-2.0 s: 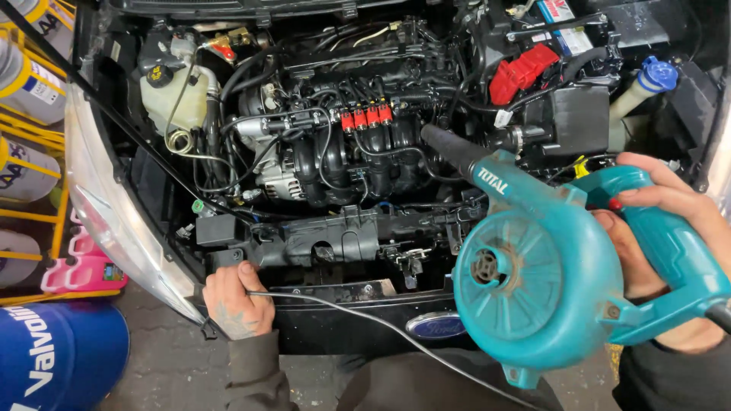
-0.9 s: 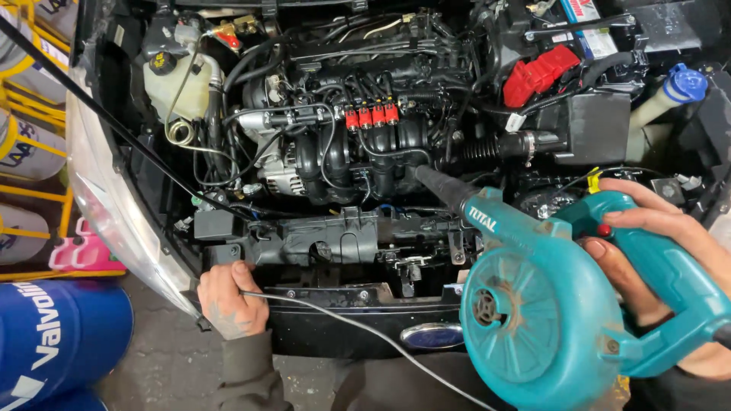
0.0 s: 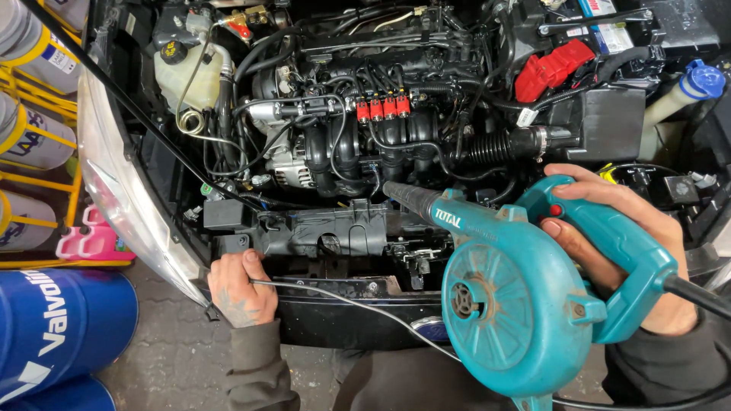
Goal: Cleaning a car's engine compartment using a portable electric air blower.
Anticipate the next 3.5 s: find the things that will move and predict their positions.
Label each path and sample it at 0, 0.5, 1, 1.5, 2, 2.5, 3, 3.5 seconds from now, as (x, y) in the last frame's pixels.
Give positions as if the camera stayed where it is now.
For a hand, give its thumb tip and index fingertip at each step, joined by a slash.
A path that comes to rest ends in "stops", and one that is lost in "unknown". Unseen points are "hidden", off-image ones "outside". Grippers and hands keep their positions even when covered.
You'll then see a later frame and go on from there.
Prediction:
teal electric air blower: (531, 291) (515, 288) (499, 279) (488, 277) (486, 280) (509, 255) (494, 257) (499, 257)
black power cord: (371, 308) (361, 303) (355, 298) (351, 297) (352, 296) (354, 292) (350, 285) (351, 286)
right hand: (549, 235)/(557, 196) (526, 228)/(534, 189) (508, 218)/(518, 181) (498, 216)/(507, 179) (495, 217)/(504, 180) (542, 198)/(578, 161) (524, 206)/(558, 166) (530, 208)/(566, 171)

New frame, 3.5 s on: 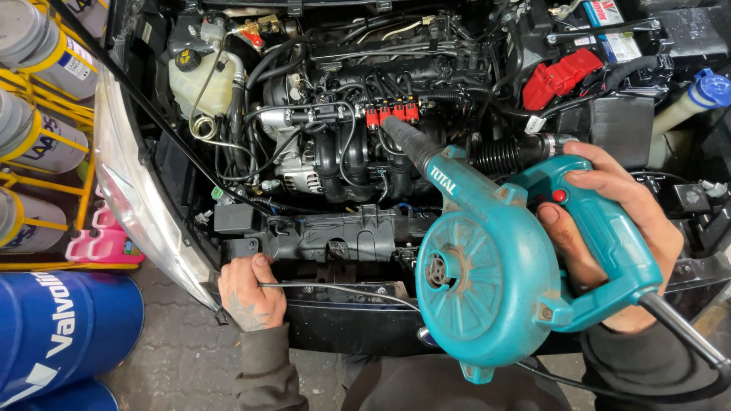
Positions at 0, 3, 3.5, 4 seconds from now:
teal electric air blower: (511, 265) hidden (586, 317) (461, 308)
black power cord: (360, 292) outside outside outside
left hand: (261, 256)/(269, 262) (382, 350)/(369, 309) (302, 364)/(290, 326) (279, 374)/(269, 337)

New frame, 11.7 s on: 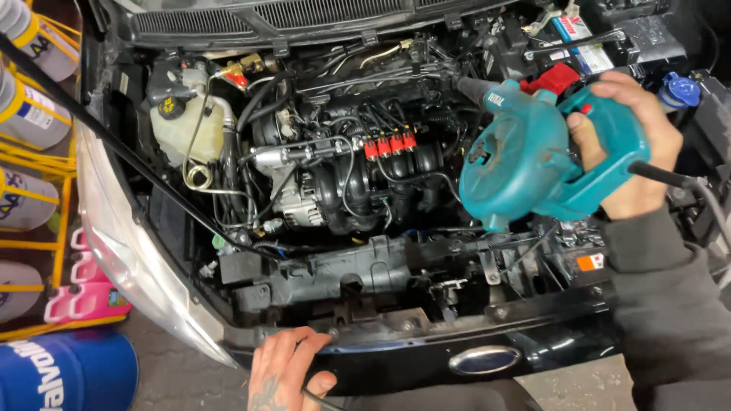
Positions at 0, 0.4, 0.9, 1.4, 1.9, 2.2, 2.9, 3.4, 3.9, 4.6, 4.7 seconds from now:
teal electric air blower: (535, 154) (482, 120) (449, 97) (412, 98) (396, 94) (386, 114) (356, 152) (343, 158) (308, 172) (290, 178) (292, 177)
black power cord: (326, 403) (623, 147) (573, 67) (561, 87) (562, 96) (563, 118) (543, 200) (539, 209) (505, 257) (496, 241) (496, 240)
left hand: (340, 371)/(328, 337) (326, 328)/(322, 299) (334, 315)/(333, 295) (343, 315)/(341, 295) (348, 318)/(344, 294) (351, 318)/(348, 294) (355, 326)/(349, 297) (356, 327)/(350, 300) (354, 327)/(349, 301) (354, 330)/(349, 303) (352, 333)/(348, 303)
right hand: (570, 121)/(599, 92) (511, 92)/(530, 64) (470, 75)/(479, 41) (438, 72)/(439, 40) (416, 65)/(423, 33) (412, 80)/(412, 47) (382, 118)/(390, 89) (369, 120)/(378, 95) (330, 137)/(340, 114) (307, 142)/(314, 115) (310, 141)/(318, 113)

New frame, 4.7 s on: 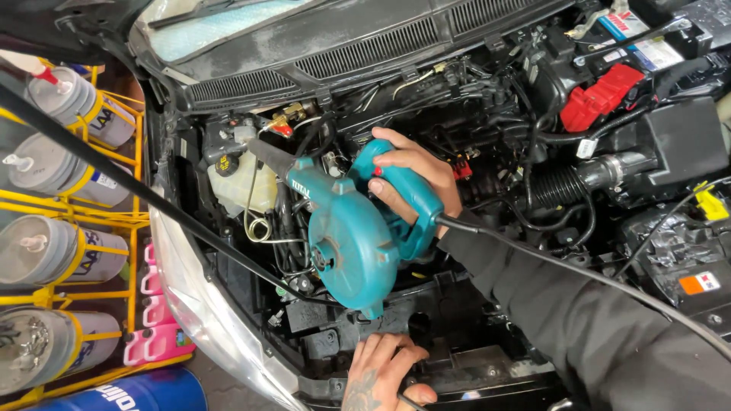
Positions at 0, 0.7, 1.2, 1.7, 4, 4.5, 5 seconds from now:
teal electric air blower: (359, 232) (454, 217) (537, 195) (586, 176) outside outside outside
black power cord: (594, 276) (673, 335) outside outside hidden hidden hidden
left hand: (442, 396)/(425, 355) (450, 409)/(432, 363) stops
right hand: (372, 191)/(380, 163) (491, 184)/(512, 163) (589, 164)/(629, 148) (651, 147)/(699, 131) outside outside outside

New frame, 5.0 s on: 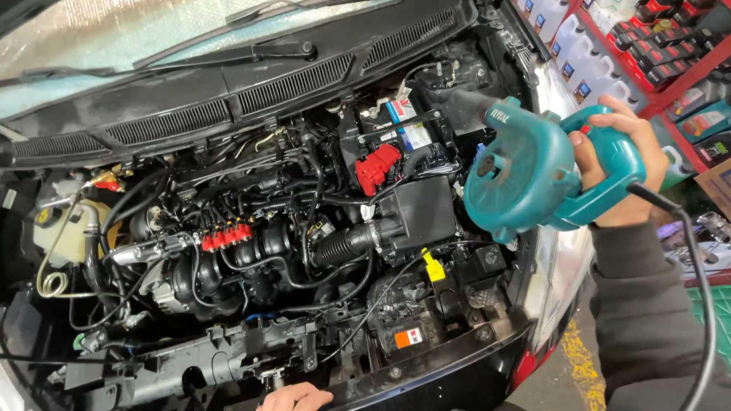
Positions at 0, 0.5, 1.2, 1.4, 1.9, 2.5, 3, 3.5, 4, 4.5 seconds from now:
teal electric air blower: (535, 171) (506, 179) (513, 210) (514, 213) (491, 224) (457, 218) (438, 220) (414, 206) (437, 257) (470, 310)
black power cord: hidden (665, 301) (699, 249) (699, 250) (680, 259) (644, 284) (639, 275) (590, 280) (629, 307) (665, 347)
right hand: (576, 138)/(603, 122) (542, 147)/(564, 131) (546, 169)/(566, 147) (549, 177)/(570, 151) (517, 183)/(534, 159) (485, 184)/(496, 160) (467, 180)/(477, 155) (439, 169)/(444, 148) (464, 219)/(467, 189) (502, 267)/(513, 237)

